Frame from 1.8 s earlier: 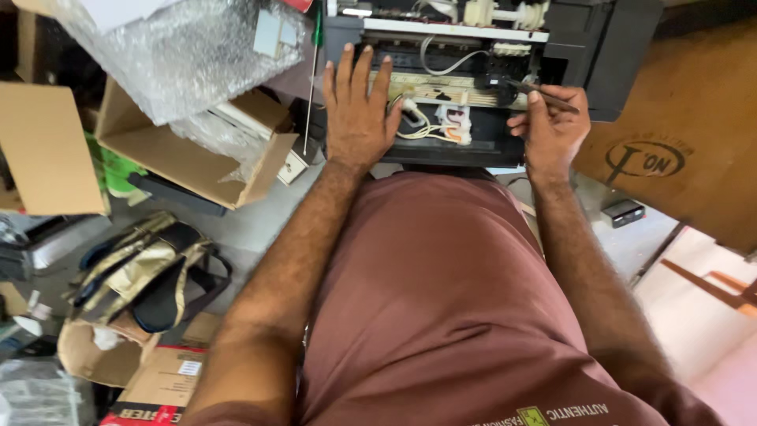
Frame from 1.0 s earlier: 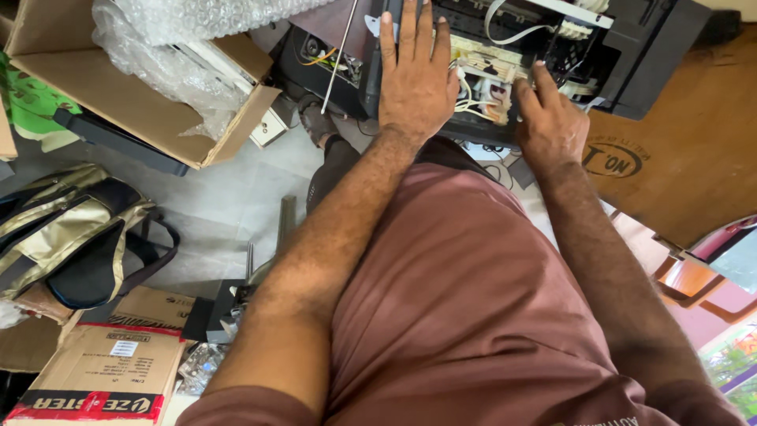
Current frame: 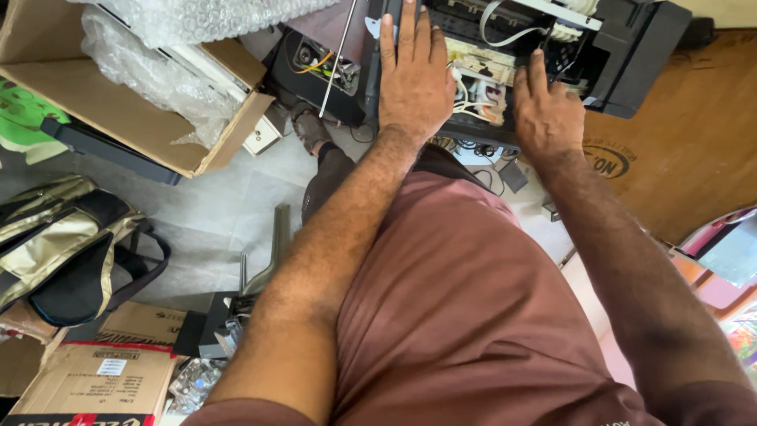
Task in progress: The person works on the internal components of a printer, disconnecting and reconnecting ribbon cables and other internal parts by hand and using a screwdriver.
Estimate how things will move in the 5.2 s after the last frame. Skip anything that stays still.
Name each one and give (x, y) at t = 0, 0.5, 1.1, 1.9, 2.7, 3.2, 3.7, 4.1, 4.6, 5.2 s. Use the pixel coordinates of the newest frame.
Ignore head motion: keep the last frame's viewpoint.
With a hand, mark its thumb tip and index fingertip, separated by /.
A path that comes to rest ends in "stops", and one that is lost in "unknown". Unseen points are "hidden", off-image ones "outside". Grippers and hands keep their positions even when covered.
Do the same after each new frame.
metal tweezers: (543, 45) (540, 50) hidden hidden hidden hidden (540, 97) (544, 119) (536, 120) (526, 115)
black print head carriage: (562, 56) (562, 56) (562, 56) (562, 56) (581, 59) (534, 40) (555, 28) (555, 28) (519, 34) (517, 35)
left hand: (451, 71)/(433, 25) (451, 73)/(432, 27) (450, 77)/(432, 29) (445, 66)/(425, 22) (448, 72)/(436, 16) (450, 78)/(445, 30) (445, 67)/(443, 36) (495, 50)/(471, 38) (511, 52)/(448, 53) (509, 56)/(456, 58)
right hand: (530, 105)/(525, 67) (523, 94)/(530, 65) (493, 102)/(520, 71) (522, 140)/(512, 109) (565, 76)/(571, 63) (509, 67)/(506, 51) (530, 92)/(524, 76) (537, 112)/(539, 96) (531, 114)/(528, 99) (524, 113)/(518, 100)

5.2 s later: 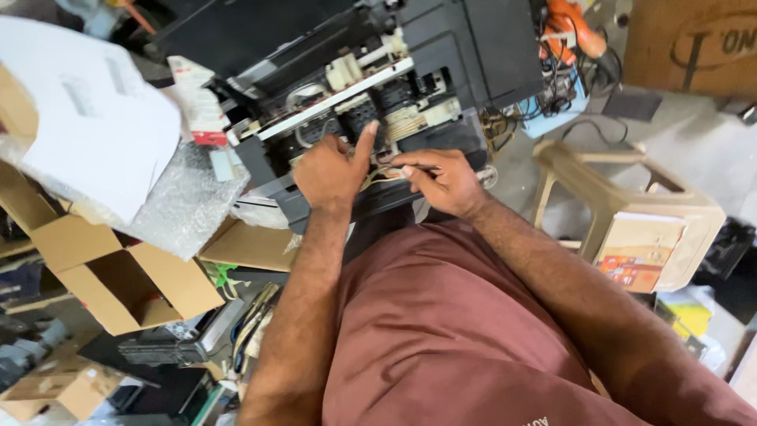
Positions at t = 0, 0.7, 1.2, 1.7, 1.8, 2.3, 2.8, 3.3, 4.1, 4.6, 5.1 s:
metal tweezers: (412, 167) (390, 108) hidden hidden hidden hidden (404, 139) (380, 168) (385, 174) stops
black print head carriage: (358, 118) (350, 127) (351, 122) (378, 105) (377, 103) (375, 108) (366, 114) (363, 115) (364, 129) stops
left hand: (373, 129)/(342, 155) (321, 187)/(297, 174) (328, 189)/(313, 179) (323, 191)/(312, 185) (322, 191)/(311, 184) (319, 191)/(310, 185) (318, 193)/(312, 185) (346, 116)/(342, 117) (349, 124)/(347, 137) (351, 122)/(348, 132) (348, 121)/(342, 136)
right hand: (408, 168)/(396, 161) (371, 109)/(380, 98) (337, 133)/(364, 94) (362, 128)/(392, 68) (361, 123)/(389, 65) (364, 126)/(388, 76) (391, 145)/(397, 130) (365, 161)/(372, 157) (377, 171)/(385, 169) (380, 174)/(387, 169) (381, 177)/(388, 169)

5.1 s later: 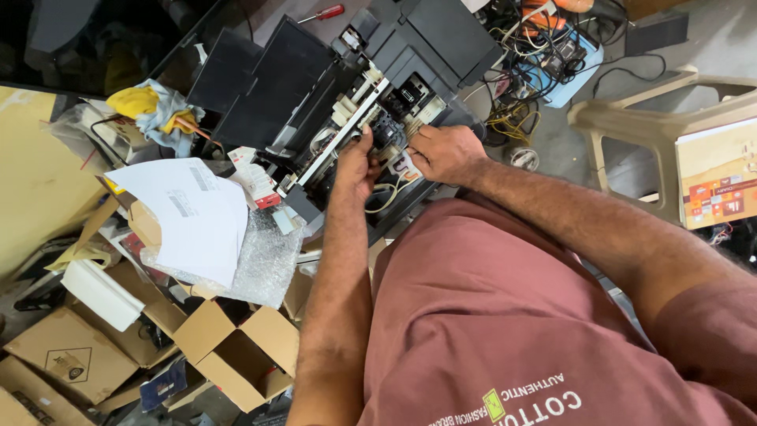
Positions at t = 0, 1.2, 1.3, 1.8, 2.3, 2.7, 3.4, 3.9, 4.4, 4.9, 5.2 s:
right hand: (412, 155)/(415, 146) (405, 150)/(408, 145) (405, 153)/(408, 147) stops

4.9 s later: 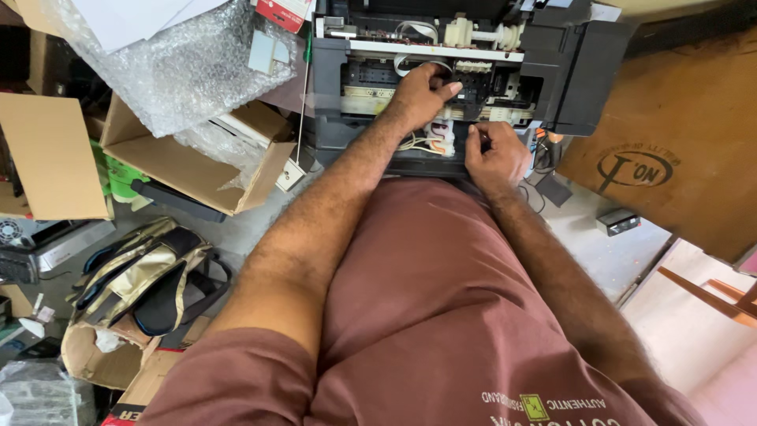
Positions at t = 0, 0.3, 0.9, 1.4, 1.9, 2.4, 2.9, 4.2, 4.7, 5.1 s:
left hand: (457, 88)/(447, 73) (459, 86)/(448, 72) (467, 95)/(450, 70) (463, 99)/(449, 71) (454, 96)/(453, 76) (457, 100)/(455, 79) (469, 108)/(457, 67) (473, 98)/(453, 62) (473, 95)/(454, 62) (473, 96)/(460, 59)
right hand: (472, 127)/(479, 127) (474, 127)/(480, 127) (476, 121)/(483, 123) (479, 125)/(484, 131) (487, 128)/(489, 134) (484, 127)/(489, 138) (487, 128)/(491, 140) (484, 130)/(487, 139) stops

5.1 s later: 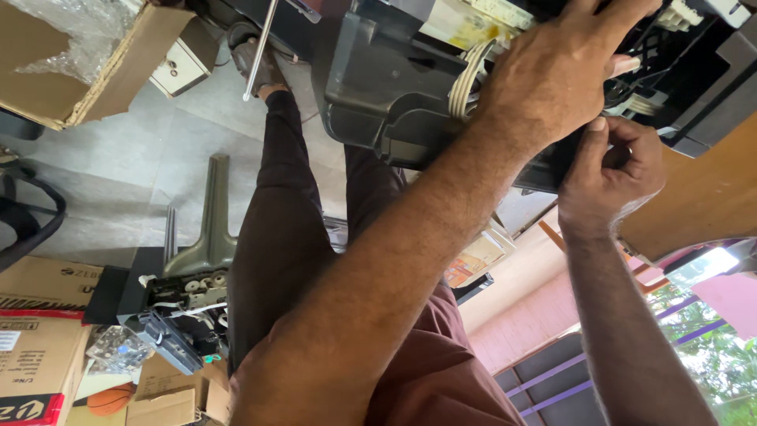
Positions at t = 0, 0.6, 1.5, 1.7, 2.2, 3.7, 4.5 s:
metal tweezers: hidden (673, 147) (643, 45) (646, 42) hidden (668, 51) (617, 115)
black print head carriage: (645, 57) (651, 41) (644, 32) (640, 30) (645, 37) (640, 38) (654, 37)
left hand: (614, 56)/outside (636, 60)/outside (614, 47)/outside (623, 46)/outside (630, 47)/outside (631, 68)/outside (620, 57)/outside
right hand: (603, 122)/(597, 137) (743, 107)/(732, 106) (651, 69)/(649, 50) (657, 65)/(650, 50) (708, 88)/(707, 72) (699, 70)/(678, 56) (575, 62)/(611, 65)

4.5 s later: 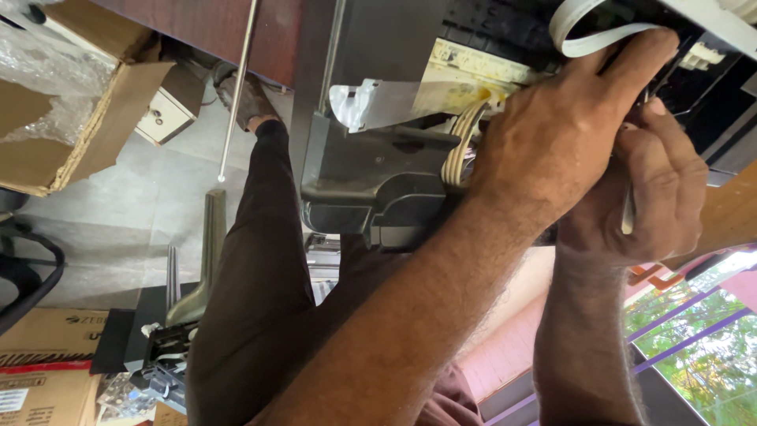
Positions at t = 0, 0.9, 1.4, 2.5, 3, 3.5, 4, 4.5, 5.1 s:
metal tweezers: (630, 189) (624, 179) (626, 177) hidden (711, 203) (631, 146) (625, 135) (641, 113) (642, 109)
black print head carriage: (672, 85) (674, 83) (677, 80) (652, 72) (660, 86) (643, 74) (633, 64) (630, 65) (625, 69)
left hand: (630, 103)/(669, 35) (624, 99)/(643, 46) (623, 100)/(646, 38) (621, 96)/(622, 38) (637, 122)/(645, 10) (608, 105)/(642, 21) (604, 95)/(614, 22) (599, 93)/(607, 26) (597, 91)/(601, 29)
right hand: (578, 126)/(621, 128) (619, 146)/(634, 110) (612, 119)/(632, 114) outside (688, 147)/(681, 152) (621, 109)/(619, 105) (607, 100)/(612, 92) (643, 78)/(623, 82) (637, 68)/(618, 77)

